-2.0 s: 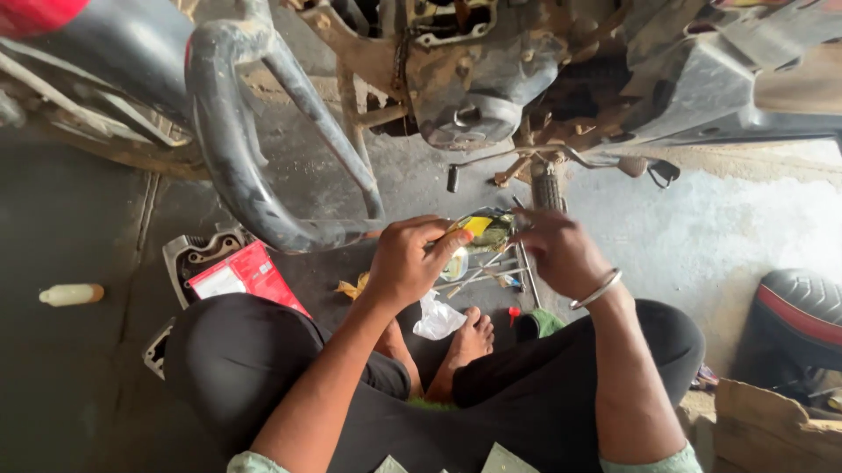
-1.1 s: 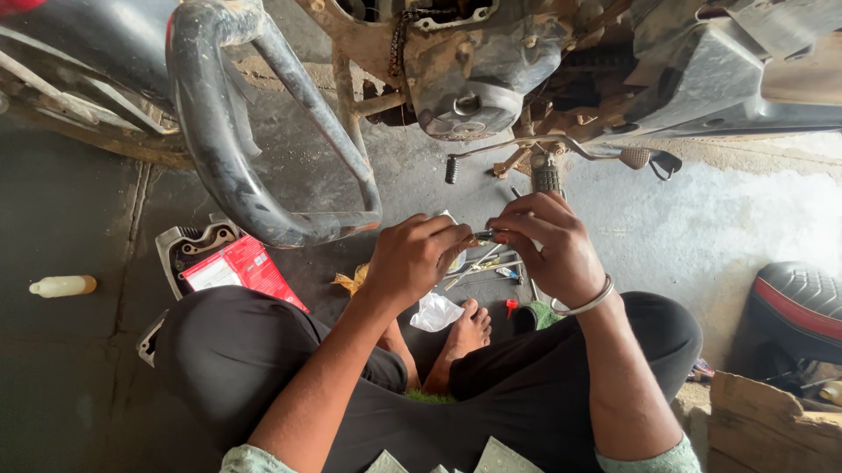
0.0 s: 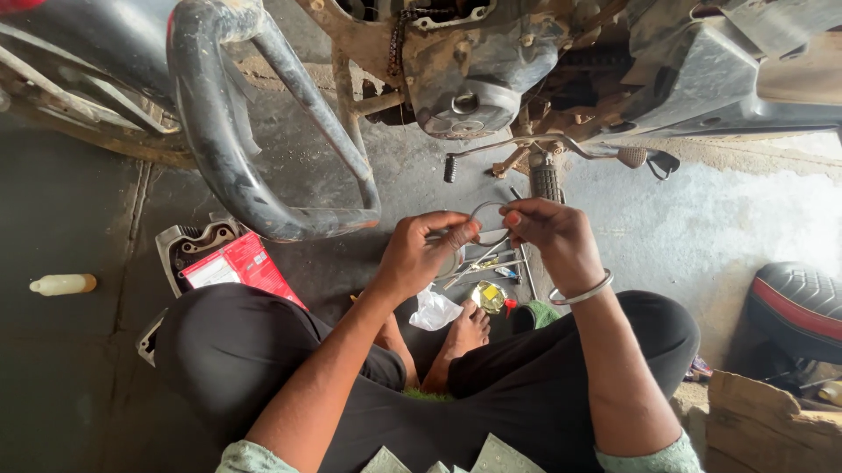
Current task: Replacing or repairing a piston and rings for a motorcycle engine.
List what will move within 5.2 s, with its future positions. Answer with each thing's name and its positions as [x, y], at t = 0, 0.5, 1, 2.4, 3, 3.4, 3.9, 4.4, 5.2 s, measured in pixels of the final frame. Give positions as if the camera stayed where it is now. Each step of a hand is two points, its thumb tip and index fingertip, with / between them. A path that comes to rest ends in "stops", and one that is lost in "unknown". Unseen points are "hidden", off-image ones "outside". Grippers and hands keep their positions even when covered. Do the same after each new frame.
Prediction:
dark thin piston ring: [491, 223] [480, 211] [485, 213] [461, 207] [459, 205] [445, 227] [446, 224] [459, 203] [483, 193]
thin metal piston ring: hidden hidden hidden [469, 212] [484, 205] [460, 193] [450, 168] stops
light silver piston ring: hidden hidden hidden [460, 202] [460, 198] [445, 225] [446, 221] [457, 203] [456, 202]
left hand: [474, 231]/[476, 226] [462, 220]/[469, 216] [470, 227]/[470, 216] [449, 214]/[448, 215] [446, 215]/[450, 206] [437, 230]/[439, 234] [437, 226]/[436, 228] [448, 214]/[450, 214] [442, 217]/[447, 206]
right hand: [512, 219]/[505, 212] [499, 224]/[499, 202] [501, 222]/[502, 203] [485, 222]/[496, 199] [500, 214]/[508, 201] [479, 196]/[485, 180] [469, 174]/[463, 164] [477, 203]/[481, 190] [495, 194]/[494, 183]

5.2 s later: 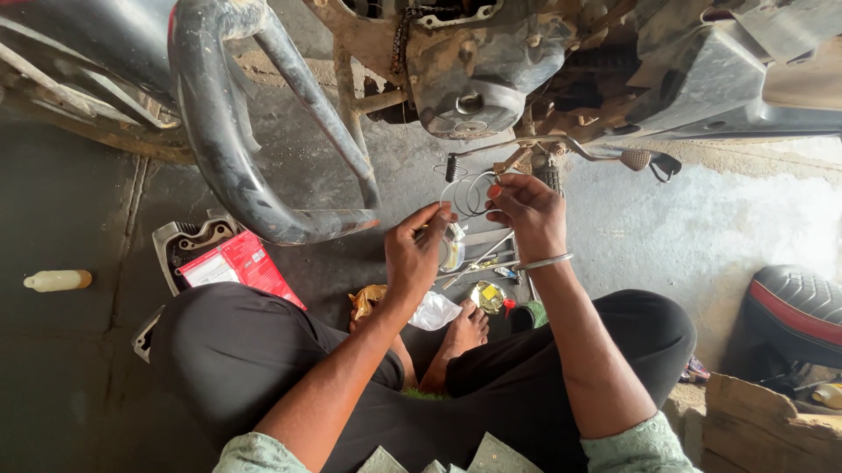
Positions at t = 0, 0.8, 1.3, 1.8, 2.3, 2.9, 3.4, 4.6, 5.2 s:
silver piston: hidden hidden hidden hidden hidden [429, 244] hidden [436, 228] [438, 225]
dark thin piston ring: [485, 193] [481, 192] [478, 194] [478, 197] [483, 186] [492, 184] [500, 183] [482, 184] [475, 189]
light silver piston ring: [459, 201] [456, 193] [456, 198] [464, 207] [438, 194] [445, 192] [458, 202] [454, 171] [454, 171]
left hand: [445, 216]/[449, 206] [444, 214]/[446, 207] [438, 212]/[442, 201] [452, 212]/[456, 201] [424, 203]/[425, 201] [431, 205]/[430, 202] [452, 211]/[455, 199] [426, 194]/[430, 194] [451, 184]/[460, 184]
right hand: [498, 194]/[497, 183] [497, 191]/[499, 176] [497, 192]/[500, 177] [493, 198]/[494, 180] [503, 182]/[501, 174] [469, 194]/[470, 180] [516, 173]/[506, 176] [501, 179]/[497, 173] [496, 180]/[492, 175]

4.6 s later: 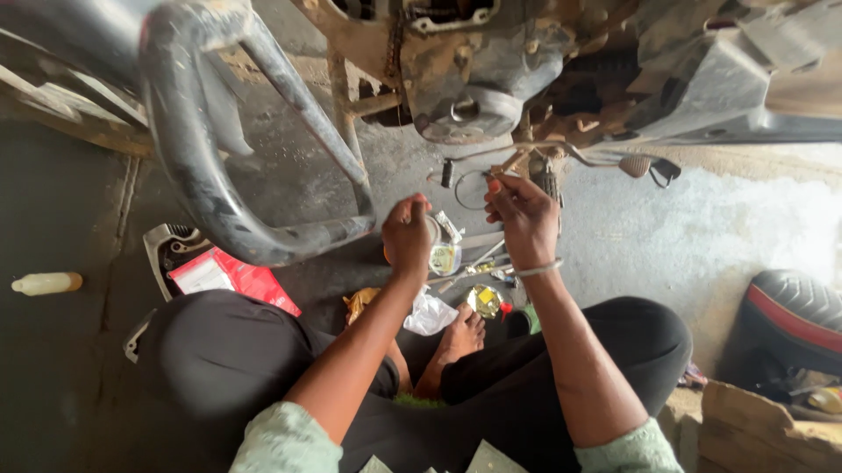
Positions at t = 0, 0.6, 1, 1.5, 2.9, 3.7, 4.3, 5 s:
silver piston: [430, 233] [431, 231] [432, 230] [433, 229] [427, 252] [456, 227] [448, 205] [462, 199]
dark thin piston ring: [475, 191] [468, 196] [469, 197] [468, 198] [504, 187] [499, 184] [485, 217] [477, 199]
left hand: [420, 199]/[424, 198] [443, 192]/[452, 190] [453, 195]/[448, 188] [453, 197]/[449, 196] [444, 233]/[435, 234] [474, 256]/[460, 207] [409, 186]/[444, 175] [458, 226]/[448, 166]
right hand: [494, 185]/[490, 179] [489, 187]/[485, 181] [490, 200]/[488, 187] [488, 198]/[487, 192] [529, 181]/[528, 172] [522, 184]/[528, 170] [495, 218]/[497, 212] [498, 216]/[496, 213]

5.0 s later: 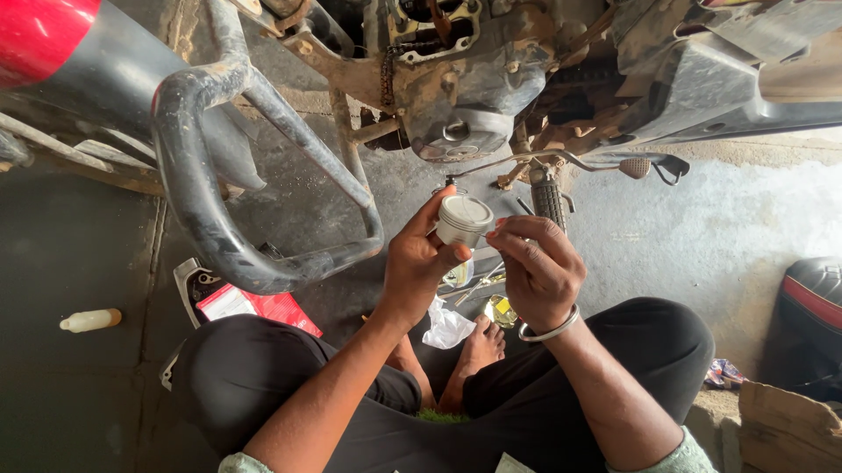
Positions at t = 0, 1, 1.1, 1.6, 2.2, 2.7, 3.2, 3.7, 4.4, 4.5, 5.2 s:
silver piston: [463, 222] [467, 223] [465, 224] [461, 223] [474, 240] [467, 241] [456, 230] [464, 232] [457, 229] [459, 227] [463, 223]
dark thin piston ring: [476, 222] [472, 217] [470, 219] [467, 220] [485, 237] [473, 230] [462, 223] [471, 228] [464, 224] [466, 223] [467, 217]
left hand: [460, 250]/[449, 190] [473, 251]/[458, 191] [474, 247]/[459, 192] [460, 242]/[459, 196] [487, 271]/[455, 189] [475, 260]/[456, 196] [467, 249]/[446, 196] [476, 257]/[459, 203] [471, 247]/[448, 200] [473, 246]/[451, 200] [453, 238]/[465, 211]
right hand: [499, 238]/[496, 235] [498, 242]/[490, 235] [496, 244]/[488, 237] [483, 243]/[501, 229] [479, 289]/[526, 187] [454, 301]/[496, 200] [480, 239]/[500, 214] [481, 243]/[501, 231] [497, 234]/[511, 215] [492, 237]/[495, 224] [483, 239]/[490, 227]

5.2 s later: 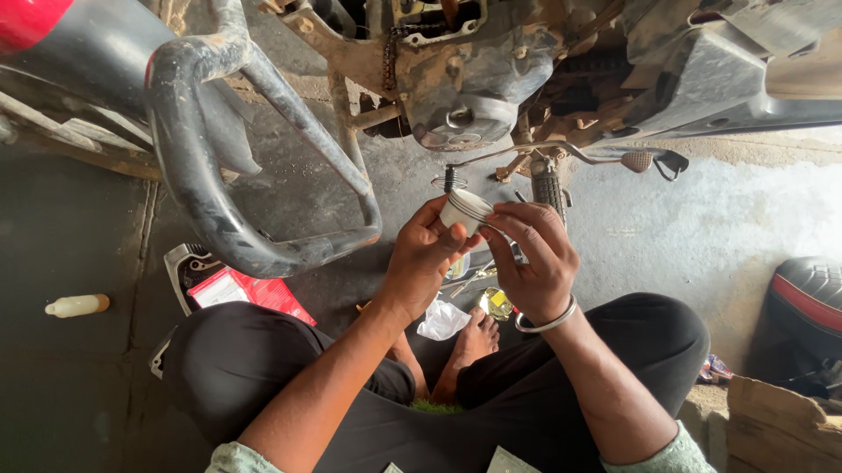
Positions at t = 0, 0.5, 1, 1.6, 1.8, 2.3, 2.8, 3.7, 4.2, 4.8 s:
left hand: [455, 228]/[466, 201] [478, 248]/[450, 194] [479, 252]/[455, 197] [476, 244]/[461, 201] [476, 244]/[459, 200] [461, 225]/[465, 189] [441, 211]/[477, 205] [464, 224]/[455, 175] stops

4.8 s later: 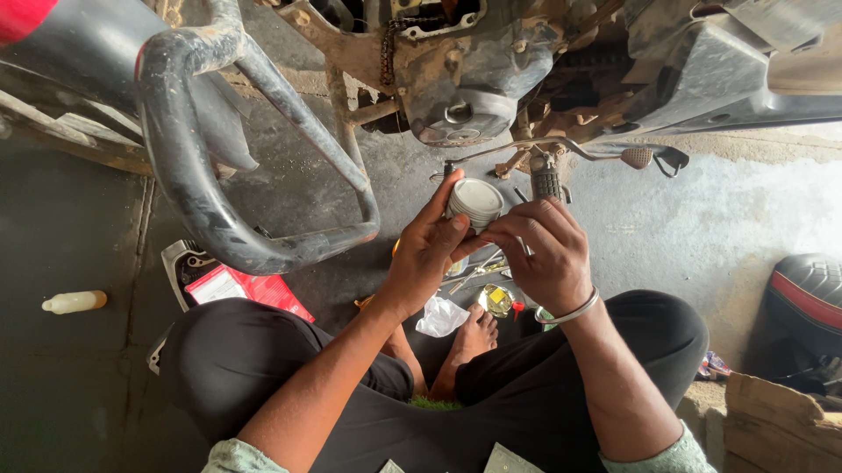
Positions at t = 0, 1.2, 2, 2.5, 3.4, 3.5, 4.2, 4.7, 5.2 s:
silver piston: [474, 205] [473, 213] [470, 216] [473, 223] [456, 222] [458, 222] [458, 224] [454, 231] [456, 231]
dark thin piston ring: [476, 202] [475, 210] [472, 214] [475, 223] [460, 218] [459, 218] [459, 221] stops
left hand: [459, 220]/[457, 171] [445, 213]/[468, 178] [461, 228]/[476, 186] [460, 223]/[485, 198] [463, 225]/[466, 198] [458, 222]/[467, 197] [451, 217]/[471, 191] [461, 227]/[473, 208] [469, 232]/[475, 209]
right hand: [492, 229]/[497, 226] [484, 240]/[498, 231] [487, 241]/[499, 234] [495, 242]/[500, 239] [483, 237]/[483, 232] [484, 236]/[487, 231] [482, 237]/[490, 228] [479, 247]/[485, 236] [486, 247]/[486, 238]

